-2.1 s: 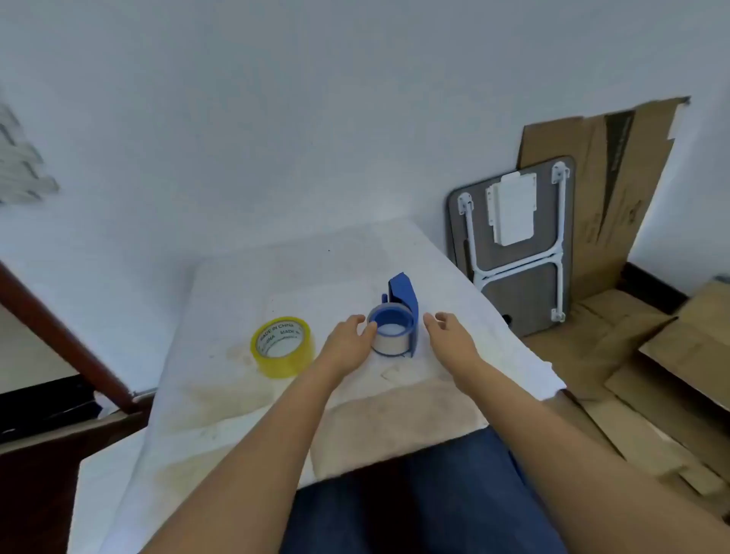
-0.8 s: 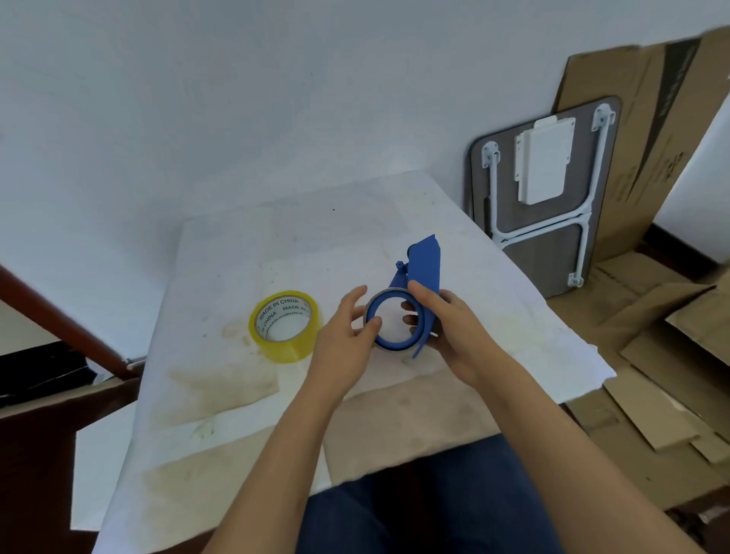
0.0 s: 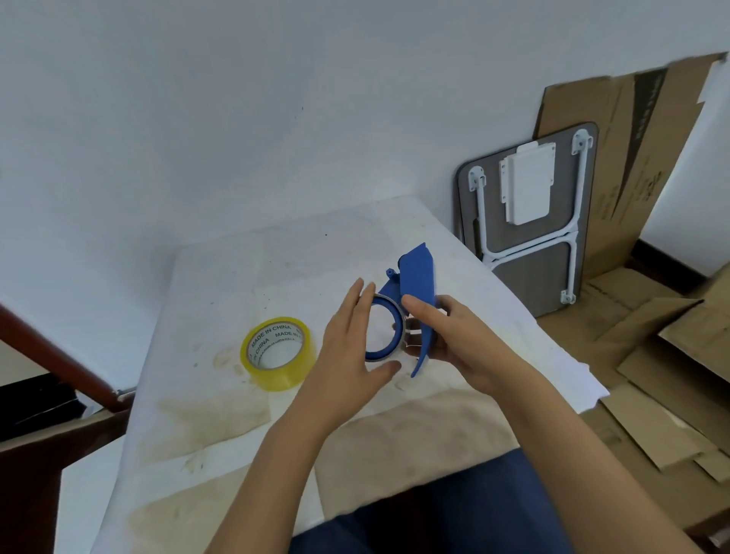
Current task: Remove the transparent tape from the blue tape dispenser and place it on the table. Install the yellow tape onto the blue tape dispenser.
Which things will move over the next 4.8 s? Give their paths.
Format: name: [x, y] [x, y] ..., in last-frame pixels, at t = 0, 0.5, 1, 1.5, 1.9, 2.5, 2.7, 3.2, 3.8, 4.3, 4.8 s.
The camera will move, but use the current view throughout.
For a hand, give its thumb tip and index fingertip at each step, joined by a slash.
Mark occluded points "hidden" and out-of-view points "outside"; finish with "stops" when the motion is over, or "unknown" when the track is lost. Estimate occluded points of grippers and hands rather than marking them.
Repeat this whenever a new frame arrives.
blue tape dispenser: [406, 306] [407, 312] [420, 317] [414, 309] [407, 303] [415, 316] [418, 321] [370, 345] stops
thin transparent tape roll: [380, 328] [376, 329] [376, 330] [334, 289] [337, 275] [335, 284] stops
yellow tape roll: [277, 352] [277, 352] [277, 352] [277, 352] [277, 352] [277, 352] [277, 352] [277, 352] [331, 346] [367, 333] [394, 323]
left hand: [399, 358]/[371, 280] [392, 361]/[370, 288] [388, 362]/[371, 291] [350, 304]/[321, 251] [349, 295]/[328, 248] [347, 284]/[333, 251] [349, 291]/[336, 263] [285, 347]/[250, 306] [309, 322]/[313, 311] [341, 305]/[336, 299] [368, 317]/[371, 305]
right hand: [403, 298]/[410, 300] [406, 315]/[406, 307] [404, 313]/[422, 295] [406, 302]/[419, 300] [406, 294]/[423, 302] [417, 299]/[424, 325] [420, 300]/[428, 324] [384, 287]/[382, 272] [358, 300]/[344, 307] [398, 282]/[366, 306] [426, 301]/[446, 298]

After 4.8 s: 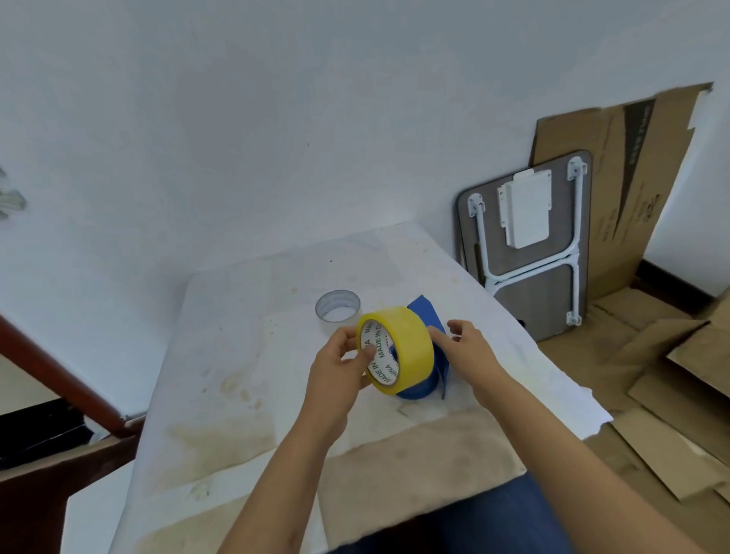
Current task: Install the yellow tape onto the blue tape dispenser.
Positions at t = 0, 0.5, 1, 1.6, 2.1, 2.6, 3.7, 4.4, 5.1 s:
blue tape dispenser: [433, 346] [439, 333] [428, 326] [427, 331] [416, 338] [413, 341] [412, 336] [406, 336] [405, 342]
yellow tape roll: [395, 350] [404, 353] [405, 371] [393, 429] [361, 415] [353, 411] [366, 347] [374, 351] [372, 364]
left hand: [371, 343]/[373, 331] [385, 350]/[396, 344] [378, 346]/[384, 349] [406, 393]/[419, 373] [373, 382]/[380, 372] [365, 377]/[372, 367] [344, 319]/[350, 310] [340, 332]/[337, 334] [352, 335]/[370, 353]
right hand: [427, 326]/[447, 322] [432, 324]/[437, 342] [421, 332]/[437, 323] [417, 322]/[445, 306] [418, 325]/[440, 309] [424, 326]/[420, 327] [412, 329]/[417, 325] [406, 328]/[409, 326] [417, 336]/[396, 325]

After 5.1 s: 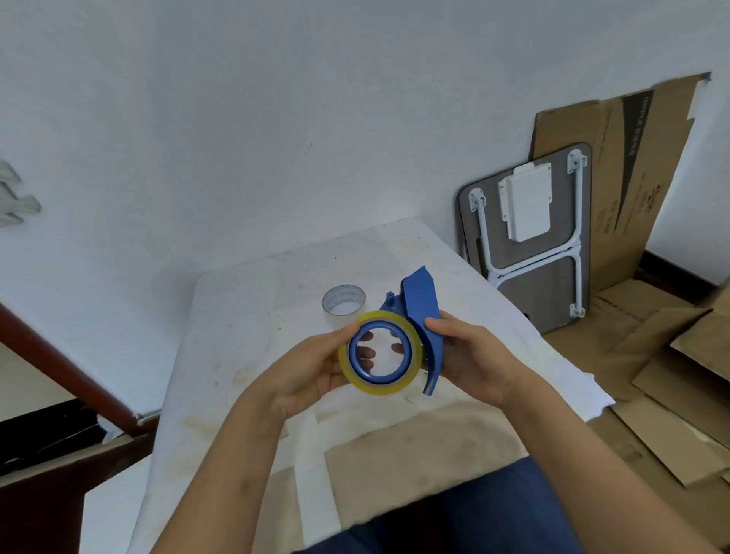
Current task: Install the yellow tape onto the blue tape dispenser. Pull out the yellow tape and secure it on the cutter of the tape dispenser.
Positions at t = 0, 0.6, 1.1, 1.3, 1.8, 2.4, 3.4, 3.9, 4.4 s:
blue tape dispenser: [411, 328] [403, 322] [387, 304] [385, 301] [379, 295] [384, 301] [391, 306] [392, 312] [389, 324]
yellow tape roll: [380, 352] [393, 359] [380, 341] [380, 339] [378, 334] [383, 339] [391, 343] [393, 349] [408, 360]
left hand: [359, 325]/[377, 342] [394, 336]/[404, 342] [396, 329]/[394, 320] [398, 325]/[396, 314] [398, 327]/[391, 311] [401, 358]/[392, 317] [402, 348]/[394, 325] [401, 340]/[402, 331] [409, 340]/[394, 300]
right hand: [422, 325]/[402, 315] [415, 316]/[402, 295] [406, 306]/[398, 305] [400, 296]/[406, 308] [398, 287]/[407, 301] [396, 281]/[401, 289] [403, 270]/[408, 275] [417, 268]/[415, 269] [395, 269]/[398, 276]

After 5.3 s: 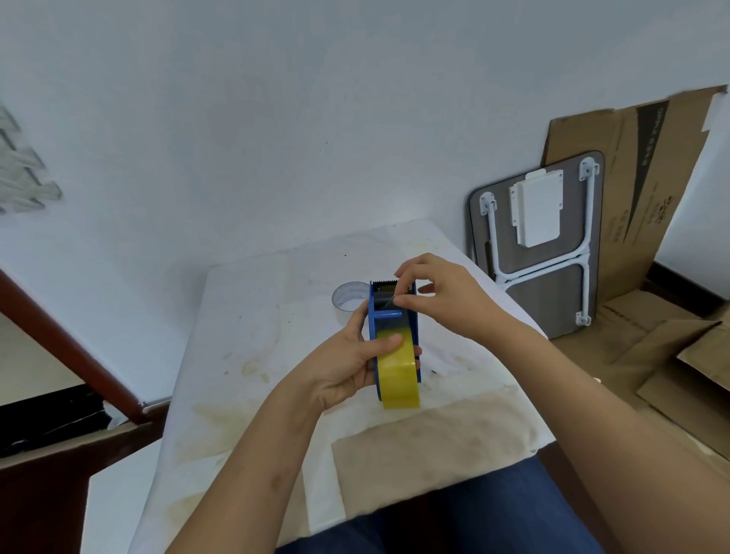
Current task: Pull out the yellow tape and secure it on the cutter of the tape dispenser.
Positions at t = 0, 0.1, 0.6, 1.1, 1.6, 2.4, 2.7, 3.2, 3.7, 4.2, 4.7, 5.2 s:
blue tape dispenser: [394, 327] [392, 326] [397, 327] [398, 328] [388, 325] [393, 335] [400, 340] [398, 348] [388, 338] [390, 306] [389, 315] [392, 304]
yellow tape roll: [397, 368] [397, 368] [408, 368] [404, 371] [396, 368] [399, 376] [405, 379] [398, 386] [391, 378] [392, 349] [392, 360] [394, 351]
left hand: [404, 341]/[392, 301] [405, 342]/[390, 299] [415, 351]/[386, 305] [413, 361]/[386, 306] [404, 352]/[378, 304] [410, 364]/[379, 310] [413, 367]/[388, 314] [401, 390]/[390, 311] [387, 381]/[384, 296] [388, 344]/[390, 270] [390, 350]/[391, 281] [384, 316]/[392, 279]
right hand: [396, 298]/[396, 296] [395, 294]/[396, 296] [403, 281]/[401, 284] [404, 280]/[402, 278] [401, 291]/[388, 288] [388, 288]/[391, 292] [398, 280]/[397, 285] [400, 280]/[398, 282] [388, 283]/[378, 279] [405, 290]/[386, 280] [424, 242]/[385, 261] [398, 317]/[383, 263]

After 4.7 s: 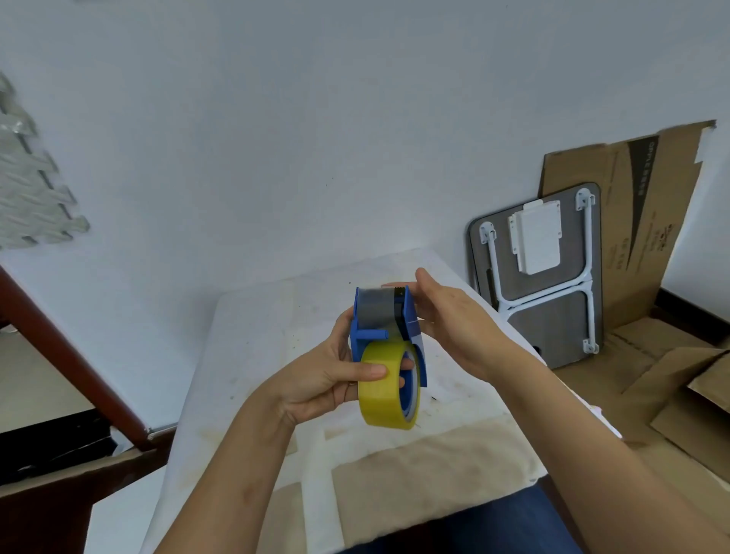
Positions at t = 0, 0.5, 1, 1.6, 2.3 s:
blue tape dispenser: [387, 340] [389, 330] [403, 320] [422, 324] [407, 315]
yellow tape roll: [389, 384] [391, 375] [403, 359] [427, 346] [414, 336]
left hand: [387, 374]/[389, 308] [380, 342]/[389, 306] [390, 314]/[393, 310] [374, 326]/[367, 313] [359, 327]/[359, 317]
right hand: [418, 272]/[382, 289] [394, 342]/[381, 291] [410, 346]/[400, 290] [426, 318]/[417, 289] [411, 312]/[403, 279]

